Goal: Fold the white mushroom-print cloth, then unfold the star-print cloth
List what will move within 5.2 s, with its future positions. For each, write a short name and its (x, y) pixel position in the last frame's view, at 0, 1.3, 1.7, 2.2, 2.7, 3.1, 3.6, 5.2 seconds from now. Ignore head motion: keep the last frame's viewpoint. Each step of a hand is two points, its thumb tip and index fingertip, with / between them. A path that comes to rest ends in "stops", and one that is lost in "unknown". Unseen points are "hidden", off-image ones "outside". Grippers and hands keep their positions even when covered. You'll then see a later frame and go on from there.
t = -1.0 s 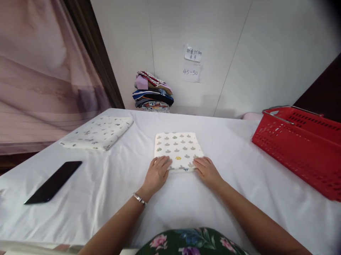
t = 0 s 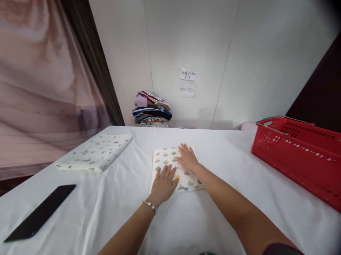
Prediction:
white mushroom-print cloth: (177, 168) (177, 168) (177, 168) (177, 169) (172, 173) (175, 173) (174, 174) (178, 184)
left hand: (176, 179)/(176, 169) (171, 163)/(167, 155) (169, 164)/(167, 157) (160, 178)/(154, 168) (175, 186)/(172, 173) (181, 199)/(180, 180) (177, 196)/(179, 180) (159, 172)/(152, 163)
right hand: (176, 158)/(179, 148) (184, 159)/(188, 152) (189, 166)/(191, 158) (201, 176)/(198, 168) (185, 174)/(183, 162) (175, 165)/(176, 156) (188, 156)/(188, 152) (198, 177)/(198, 168)

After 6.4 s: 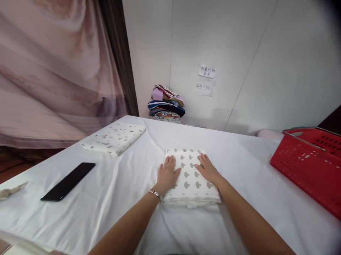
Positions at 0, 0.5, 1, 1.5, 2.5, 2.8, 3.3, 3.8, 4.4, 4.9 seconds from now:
white mushroom-print cloth: (188, 176) (188, 176) (188, 176) (188, 176) (188, 176) (188, 176) (188, 174) (189, 172) (191, 182) (188, 176)
left hand: (179, 169)/(176, 160) (179, 158)/(176, 150) (175, 172)/(170, 161) (167, 190)/(161, 178) (181, 202)/(182, 183) (172, 202)/(180, 187) (168, 196)/(184, 185) (164, 192)/(184, 179) (168, 146)/(171, 131) (174, 146)/(176, 146)
right hand: (196, 165)/(198, 156) (196, 165)/(199, 157) (206, 183)/(204, 170) (205, 195)/(201, 181) (200, 205)/(192, 191) (207, 204)/(193, 191) (211, 196)/(197, 188) (218, 187)/(200, 177) (221, 150)/(210, 138) (201, 146)/(199, 147)

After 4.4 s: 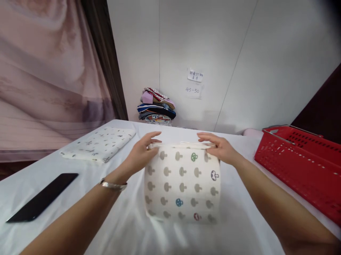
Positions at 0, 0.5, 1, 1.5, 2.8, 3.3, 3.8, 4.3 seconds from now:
white mushroom-print cloth: (182, 183) (180, 178) (180, 180) (180, 180) (179, 177) stops
left hand: (158, 149)/(160, 134) (165, 149)/(167, 148) (169, 151)/(167, 152) (173, 152)/(171, 152) (178, 159)/(176, 151) (162, 159)/(157, 155) stops
right hand: (209, 150)/(198, 139) (192, 147)/(190, 148) (192, 153)/(192, 153) (191, 152)/(191, 154) (184, 159)/(188, 151) (201, 164)/(200, 161) (197, 156)/(197, 159) (197, 154)/(197, 158)

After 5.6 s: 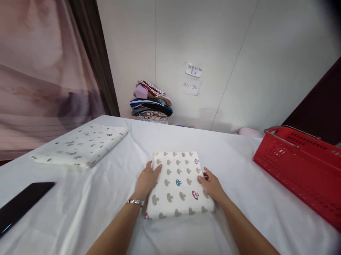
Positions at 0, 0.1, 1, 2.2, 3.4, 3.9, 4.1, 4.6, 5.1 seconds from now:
white mushroom-print cloth: (178, 183) (178, 183) (184, 180) (190, 172) (193, 179) (194, 179) (193, 180) stops
left hand: (159, 165)/(151, 162) (159, 165)/(151, 162) (165, 171)/(155, 165) (164, 169)/(153, 167) (162, 184)/(159, 190) (166, 181)/(164, 186) (172, 181)/(165, 182) (171, 183)/(169, 179) (165, 181)/(166, 182)
right hand: (200, 177)/(203, 168) (199, 177)/(202, 167) (191, 168)/(192, 158) (213, 168)/(221, 159) (217, 212)/(202, 199) (207, 216)/(198, 200) (201, 201)/(196, 193) (176, 164)/(170, 167) (172, 161)/(169, 163)

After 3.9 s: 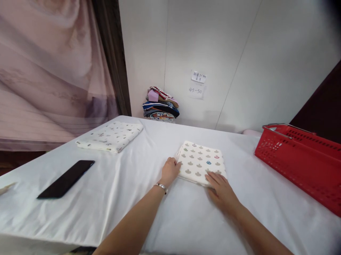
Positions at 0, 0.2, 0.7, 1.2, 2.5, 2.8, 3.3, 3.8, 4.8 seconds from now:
left hand: (178, 163)/(177, 167) (183, 163)/(177, 164) (182, 165)/(180, 162) (177, 164)/(178, 164) (176, 164)/(181, 158) (177, 164)/(180, 158) (177, 163)/(179, 158) (178, 163)/(180, 158) (181, 176)/(188, 166)
right hand: (212, 189)/(205, 177) (208, 177)/(203, 173) (186, 152)/(181, 154) (182, 150)/(180, 152) (178, 149)/(180, 144) (178, 155)/(178, 151) (203, 153)/(208, 147) (204, 161)/(206, 154) (220, 186)/(220, 172)

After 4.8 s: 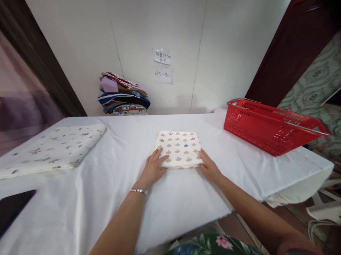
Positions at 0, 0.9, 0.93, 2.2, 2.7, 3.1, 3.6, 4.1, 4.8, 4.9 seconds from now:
white mushroom-print cloth: (179, 149) (183, 151) (183, 151) (184, 151) (185, 149) (185, 150) (184, 153) (186, 151) (188, 144) (188, 144)
left hand: (164, 168)/(168, 157) (174, 162)/(174, 164) (173, 160)/(173, 163) (162, 143)/(161, 147) (171, 142)/(166, 136) (171, 142)/(166, 137) (171, 142)/(166, 137) (172, 145)/(165, 139) (174, 148)/(167, 142) (175, 147)/(167, 141)
right hand: (201, 165)/(199, 152) (209, 160)/(204, 149) (208, 160)/(203, 148) (182, 161)/(176, 155) (176, 181)/(167, 165) (185, 152)/(179, 144) (192, 142)/(191, 136) (200, 142)/(199, 130) (187, 170)/(181, 158) (189, 168)/(181, 159)

